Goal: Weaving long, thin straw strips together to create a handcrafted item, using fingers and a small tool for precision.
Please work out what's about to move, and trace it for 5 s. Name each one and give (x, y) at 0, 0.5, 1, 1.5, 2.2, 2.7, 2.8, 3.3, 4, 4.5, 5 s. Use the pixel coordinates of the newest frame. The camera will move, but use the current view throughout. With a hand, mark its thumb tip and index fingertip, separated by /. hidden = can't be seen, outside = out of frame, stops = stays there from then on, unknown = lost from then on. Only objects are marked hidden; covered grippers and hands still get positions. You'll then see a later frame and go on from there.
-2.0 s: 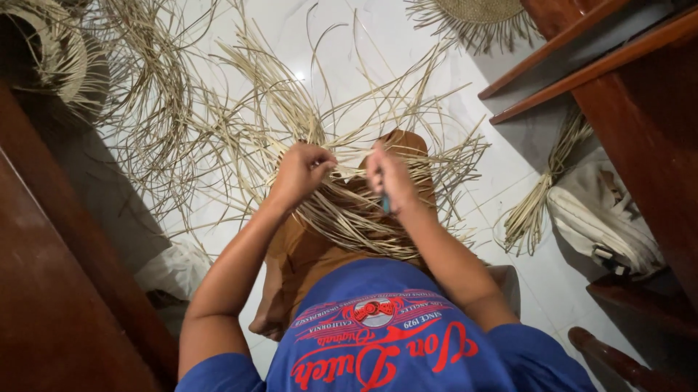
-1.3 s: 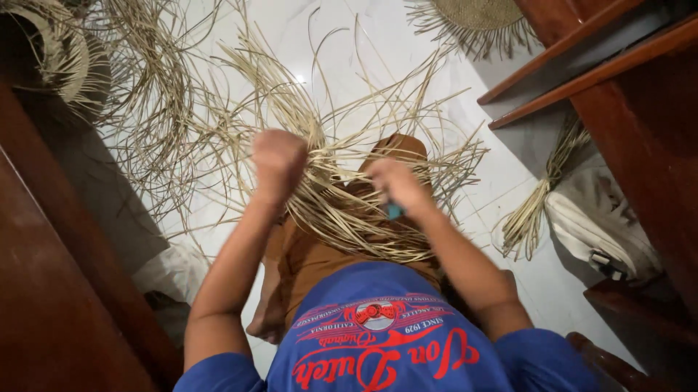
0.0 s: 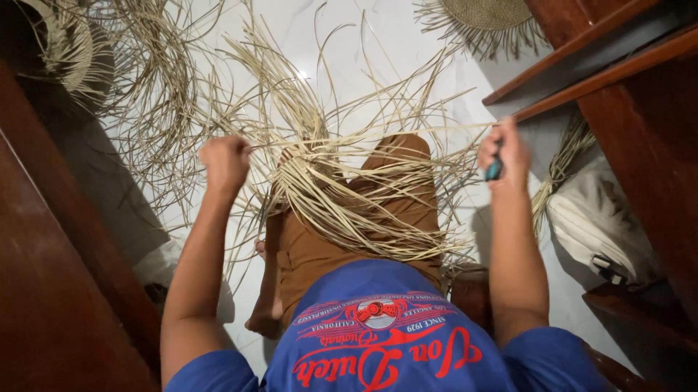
small teal-handled knife: (495, 163) (364, 196) (445, 173) (398, 200) (361, 209) (500, 169) (522, 168) (361, 177) (425, 167) (374, 204) (414, 182)
single thin straw strip: (365, 136) (350, 164) (365, 143) (338, 157) (345, 173) (340, 146) (346, 154) (345, 171) (375, 149) (357, 168) (374, 152)
left hand: (253, 151)/(250, 151) (350, 171)/(350, 169) (286, 153)/(283, 153) (282, 137)/(283, 151) (341, 179)/(343, 174) (193, 160)/(198, 157) (185, 160)/(191, 155) (345, 177)/(342, 170) (347, 171)/(349, 168) (360, 175)/(358, 168) (345, 165)/(347, 162)
right hand: (509, 121)/(496, 140) (357, 157)/(351, 180) (449, 125)/(445, 147) (392, 150)/(386, 176) (355, 163)/(350, 190) (524, 131)/(511, 145) (546, 127)/(527, 136) (350, 189)/(355, 184) (415, 119)/(414, 139) (362, 164)/(355, 184) (412, 133)/(408, 163)

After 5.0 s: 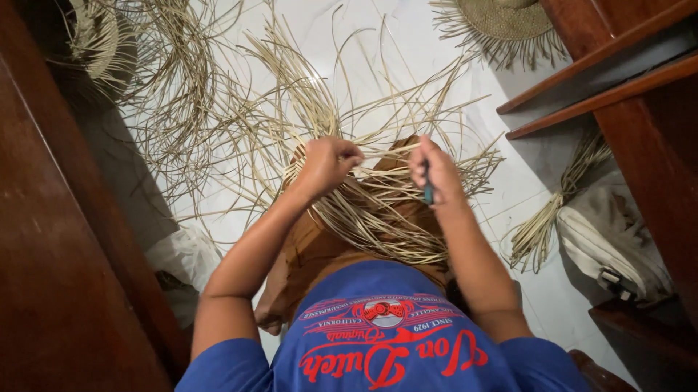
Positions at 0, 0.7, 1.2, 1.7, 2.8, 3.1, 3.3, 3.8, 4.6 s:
small teal-handled knife: (426, 185) (389, 200) (441, 191) (406, 210) (392, 214) (388, 214) (390, 210) (432, 198) (392, 215)
single thin straw strip: (388, 152) (379, 156) (396, 152) (385, 176) (381, 176) (380, 172) (380, 171) (392, 169) (379, 182)
left hand: (358, 163)/(360, 160) (381, 163)/(375, 163) (365, 162)/(364, 166) (382, 179)/(382, 177) (369, 172)/(367, 170) (381, 178)/(379, 177) (382, 177)/(383, 175) (362, 176)/(363, 179) (379, 193)/(378, 191)
right hand: (428, 136)/(422, 166) (386, 153)/(373, 181) (432, 144)/(435, 162) (399, 169)/(394, 188) (393, 170)/(376, 191) (389, 169)/(368, 187) (387, 166)/(375, 194) (429, 149)/(426, 177) (383, 176)/(377, 199)

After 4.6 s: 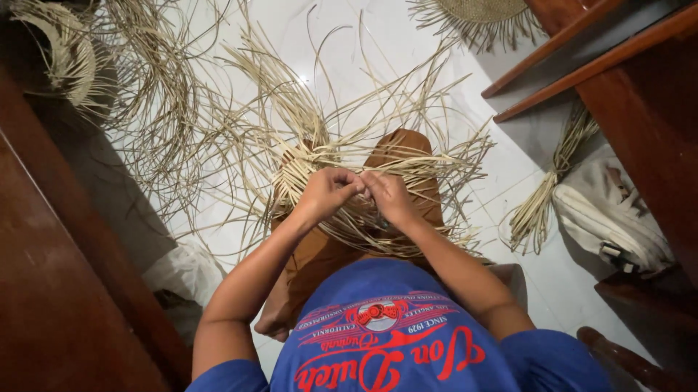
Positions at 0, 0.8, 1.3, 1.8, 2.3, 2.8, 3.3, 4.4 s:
small teal-handled knife: (378, 211) (465, 168) (369, 211) (367, 212) (367, 215) (426, 184) (442, 189) (376, 201)
single thin straw strip: (361, 180) (363, 151) (352, 181) (353, 183) (355, 178) (381, 145) (363, 145) (366, 170)
left hand: (362, 191)/(361, 189) (244, 176)/(245, 170) (332, 184)/(330, 165) (349, 188)/(351, 183) (357, 186)/(359, 181) (340, 147)/(341, 145) (285, 120)/(283, 121) (362, 179)/(360, 173)
right hand: (364, 173)/(362, 197) (483, 119)/(466, 146) (361, 173)/(361, 195) (359, 190)/(360, 203) (356, 176)/(356, 197) (436, 140)/(423, 164) (454, 146)/(436, 161) (373, 160)/(368, 178)

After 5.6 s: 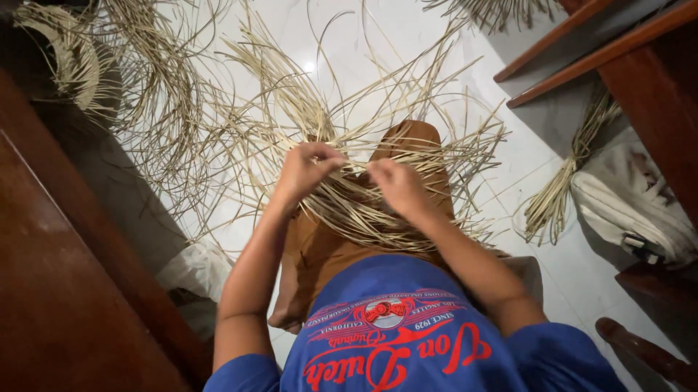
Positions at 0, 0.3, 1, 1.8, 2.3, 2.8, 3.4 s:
small teal-handled knife: (377, 202) (376, 203) (463, 164) (467, 167) (375, 204) (439, 176) hidden
single thin straw strip: (356, 163) (357, 166) (375, 134) (371, 136) (352, 163) (371, 153) (347, 176)
left hand: (343, 163)/(341, 159) (354, 174)/(354, 167) (284, 154)/(282, 150) (281, 161)/(277, 156) (340, 162)/(341, 163) (317, 167)/(320, 169) (334, 174)/(328, 171)
right hand: (378, 164)/(376, 167) (363, 156)/(359, 180) (465, 130)/(459, 136) (477, 107)/(465, 146) (361, 157)/(356, 188) (427, 130)/(431, 149) (366, 177)/(368, 190)

